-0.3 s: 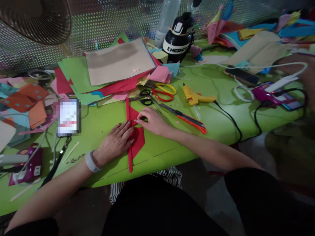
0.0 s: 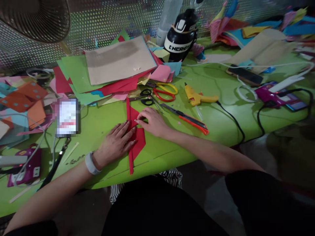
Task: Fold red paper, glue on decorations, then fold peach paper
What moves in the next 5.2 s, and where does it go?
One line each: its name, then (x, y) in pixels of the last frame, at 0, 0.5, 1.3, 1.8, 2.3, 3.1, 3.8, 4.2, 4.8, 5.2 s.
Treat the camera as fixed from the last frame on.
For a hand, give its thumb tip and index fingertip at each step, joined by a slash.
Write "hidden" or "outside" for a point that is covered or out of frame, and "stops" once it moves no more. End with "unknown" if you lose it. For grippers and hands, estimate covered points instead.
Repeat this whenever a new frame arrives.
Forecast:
left hand: (135, 143)/(136, 129) (135, 142)/(135, 127) (136, 145)/(138, 130) (138, 147)/(135, 126) (139, 147)/(135, 126) (140, 145)/(136, 127) (141, 145)/(137, 126) (141, 144)/(137, 126) (140, 144)/(136, 126) (135, 123)/(128, 130)
right hand: (137, 120)/(138, 121) (138, 119)/(139, 121) (138, 120)/(141, 122) (139, 120)/(140, 122) (139, 120)/(139, 120) (139, 119)/(138, 119) (140, 118)/(138, 114) (138, 125)/(140, 121) (140, 122)/(142, 118) (140, 122)/(143, 118)

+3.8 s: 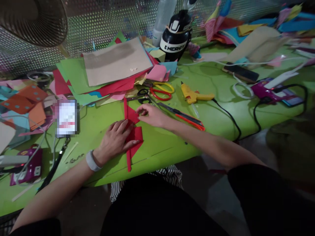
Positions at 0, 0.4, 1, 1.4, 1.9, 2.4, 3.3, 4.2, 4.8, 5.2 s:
left hand: (139, 143)/(134, 125) (139, 142)/(134, 125) (138, 143)/(133, 125) (132, 121)/(126, 129) (137, 125)/(128, 132) (132, 128)/(126, 134) (139, 144)/(137, 138) (133, 156)/(131, 146) (122, 145)/(126, 142) (119, 136)/(121, 135)
right hand: (138, 117)/(135, 114) (135, 124)/(137, 120) (137, 121)/(139, 117) (138, 121)/(140, 117) (138, 122)/(140, 117) (139, 121)/(140, 118) (138, 120)/(139, 119) (134, 140)/(138, 140) (138, 125)/(135, 122) (136, 126)/(132, 126)

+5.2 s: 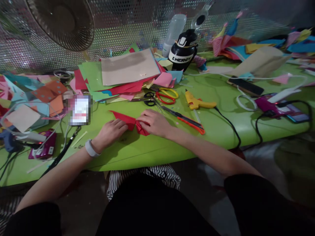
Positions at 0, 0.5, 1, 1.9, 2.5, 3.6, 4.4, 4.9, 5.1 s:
left hand: (124, 129)/(126, 129) (126, 129)/(130, 127) (127, 124)/(127, 125) (125, 123)/(126, 120) (125, 123)/(127, 120) (125, 124)/(128, 121) (126, 121)/(125, 125) stops
right hand: (140, 122)/(136, 122) (136, 121)/(136, 120) (136, 121)/(136, 120) (138, 120)/(137, 120) (139, 121)/(138, 119) (133, 122)/(137, 119) (134, 119)/(137, 119) (136, 120)/(138, 120) (133, 120)/(138, 119)

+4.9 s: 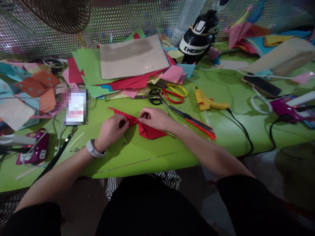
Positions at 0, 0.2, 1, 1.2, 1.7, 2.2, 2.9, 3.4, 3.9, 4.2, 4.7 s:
left hand: (128, 123)/(126, 126) (128, 123)/(126, 126) (123, 128)/(126, 125) (130, 126)/(128, 124) (127, 126)/(127, 130) (131, 125)/(129, 128) (129, 126)/(127, 130) (129, 126)/(127, 130) (129, 126)/(127, 130) (126, 129)/(130, 123) (129, 136)/(131, 128)

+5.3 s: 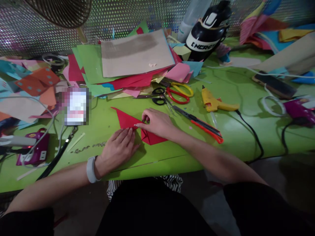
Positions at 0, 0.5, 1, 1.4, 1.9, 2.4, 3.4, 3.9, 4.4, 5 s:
left hand: (138, 144)/(137, 134) (139, 146)/(138, 134) (139, 146)/(137, 132) (140, 146)/(136, 131) (139, 145)/(134, 134) (134, 148)/(131, 134) (135, 149)/(132, 135) (136, 149)/(132, 136) (135, 131)/(130, 131) (138, 130)/(132, 133)
right hand: (136, 124)/(143, 121) (136, 124)/(143, 121) (137, 124)/(143, 122) (136, 124)/(143, 121) (136, 124)/(143, 121) (136, 124)/(143, 121) (139, 126)/(142, 121) (142, 125)/(142, 122) stops

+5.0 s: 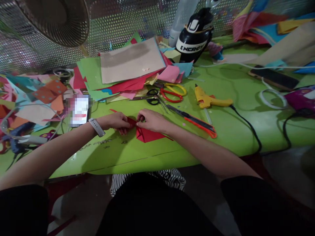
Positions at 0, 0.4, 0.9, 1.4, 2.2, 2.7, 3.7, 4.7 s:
red folded paper: (137, 128) (136, 127) (137, 127) (136, 127) (137, 127) (135, 128) (135, 135) (136, 134)
left hand: (134, 128)/(128, 131) (132, 130)/(121, 137) (126, 132)/(124, 129) (126, 135)/(132, 131) (120, 140)/(127, 134) (123, 127)/(126, 124) (129, 131)/(134, 127) (133, 138)/(138, 127)
right hand: (137, 124)/(138, 121) (136, 125)/(138, 121) (136, 125)/(138, 122) (136, 125)/(138, 121) (135, 124)/(138, 121) (140, 130)/(144, 123) (141, 128)/(141, 128) (140, 125)/(142, 126)

